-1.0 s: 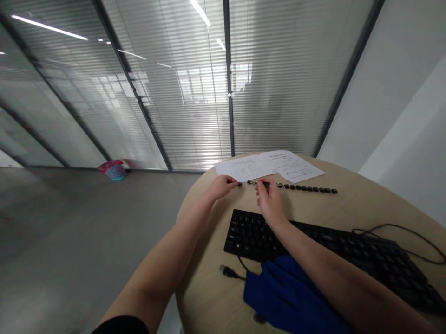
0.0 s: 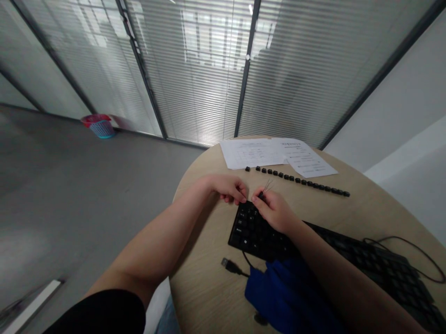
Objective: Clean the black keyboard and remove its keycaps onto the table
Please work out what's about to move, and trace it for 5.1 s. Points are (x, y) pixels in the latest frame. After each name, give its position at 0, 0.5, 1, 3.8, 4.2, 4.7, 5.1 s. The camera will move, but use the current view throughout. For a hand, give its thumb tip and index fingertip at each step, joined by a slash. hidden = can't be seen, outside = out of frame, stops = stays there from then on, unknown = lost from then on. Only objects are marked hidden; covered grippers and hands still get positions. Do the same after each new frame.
black wire keycap puller: (261, 194) (257, 198) (252, 201) (292, 177) stops
left hand: (245, 204)/(242, 203) (244, 204)/(242, 204) (241, 203)/(240, 203) (251, 185)/(253, 183) (242, 171)/(246, 164) stops
right hand: (252, 199)/(253, 203) (249, 204)/(250, 208) (245, 208)/(247, 211) (287, 173)/(283, 175) unknown

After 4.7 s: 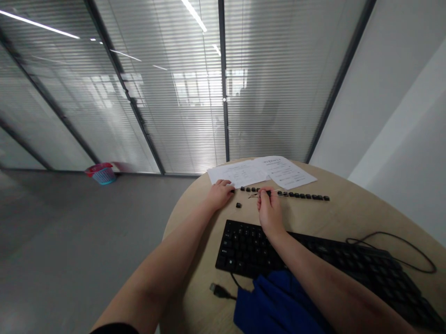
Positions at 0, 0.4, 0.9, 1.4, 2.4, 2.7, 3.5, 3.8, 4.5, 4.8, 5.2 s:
black keycap: (238, 205) (238, 205) (238, 205) (237, 195) (239, 193) (241, 190) stops
left hand: (232, 194)/(235, 190) (231, 195)/(234, 191) (235, 205)/(238, 199) (237, 199)/(239, 196) (234, 195)/(236, 187) (233, 195)/(234, 191) (234, 194)/(236, 190) (235, 195)/(237, 190) (234, 191)/(235, 186) (236, 190)/(235, 185) (237, 190)/(237, 186)

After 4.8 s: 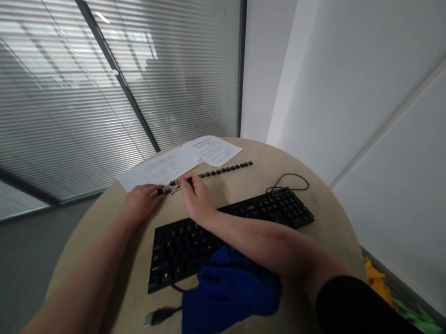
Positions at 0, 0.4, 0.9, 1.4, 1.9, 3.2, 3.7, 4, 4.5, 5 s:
black wire keycap puller: (188, 182) (189, 180) (191, 180) (193, 180) (188, 179) (189, 180) (196, 179) (199, 178) (197, 180) (196, 181)
left hand: (163, 195)/(163, 188) (165, 193)/(165, 188) (166, 196)/(167, 190) (163, 195)/(165, 188) (167, 193)/(166, 188) (167, 193)/(167, 187) (165, 197)/(168, 190) (165, 198)/(169, 192) (167, 198)/(170, 192) (171, 198)/(175, 192)

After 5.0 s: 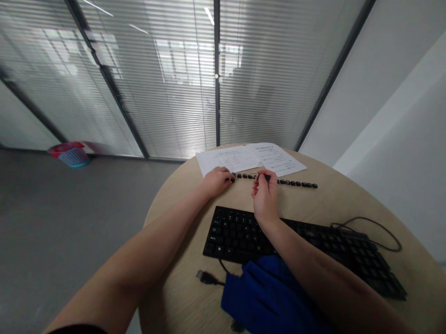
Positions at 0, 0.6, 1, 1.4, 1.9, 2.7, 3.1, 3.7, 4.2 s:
black wire keycap puller: (266, 177) (265, 178) (265, 178) (264, 178) (264, 179) (256, 173) (264, 180) (251, 201) (245, 205)
left hand: (230, 182)/(234, 179) (230, 181)/(233, 178) (229, 182)/(231, 176) (232, 183)/(232, 177) (232, 183)/(232, 176) (231, 199)/(217, 206) (223, 215)/(221, 213) stops
right hand: (260, 176)/(258, 175) (259, 176)/(258, 175) (259, 176)/(257, 175) (258, 176)/(258, 175) (258, 176)/(258, 176) (249, 172)/(251, 170) (259, 175)/(259, 182) (243, 205)/(244, 210) (237, 210)/(238, 213)

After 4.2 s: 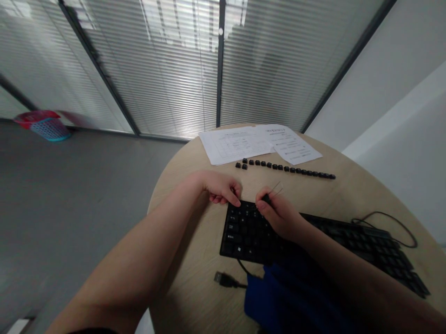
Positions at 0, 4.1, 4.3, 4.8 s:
black wire keycap puller: (266, 197) (264, 187) (271, 194) hidden
right hand: (257, 202)/(258, 206) (260, 184)/(257, 183) (263, 188)/(263, 189) (267, 188)/(260, 177)

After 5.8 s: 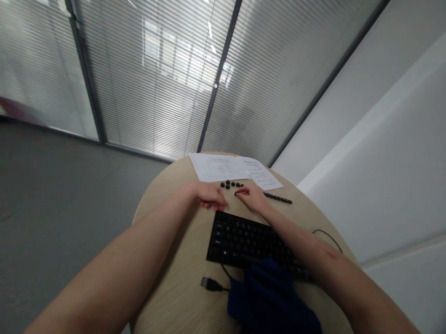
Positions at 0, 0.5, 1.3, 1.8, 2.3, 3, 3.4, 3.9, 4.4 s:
black wire keycap puller: hidden hidden hidden hidden (265, 192) (258, 206) (253, 209) stops
right hand: (238, 194)/(237, 193) (235, 189)/(234, 187) (236, 191)/(236, 188) (235, 191)/(235, 186) (272, 176)/(255, 183) (260, 198)/(253, 204) (250, 208)/(246, 213) (247, 210)/(245, 216) (245, 217)/(244, 220)

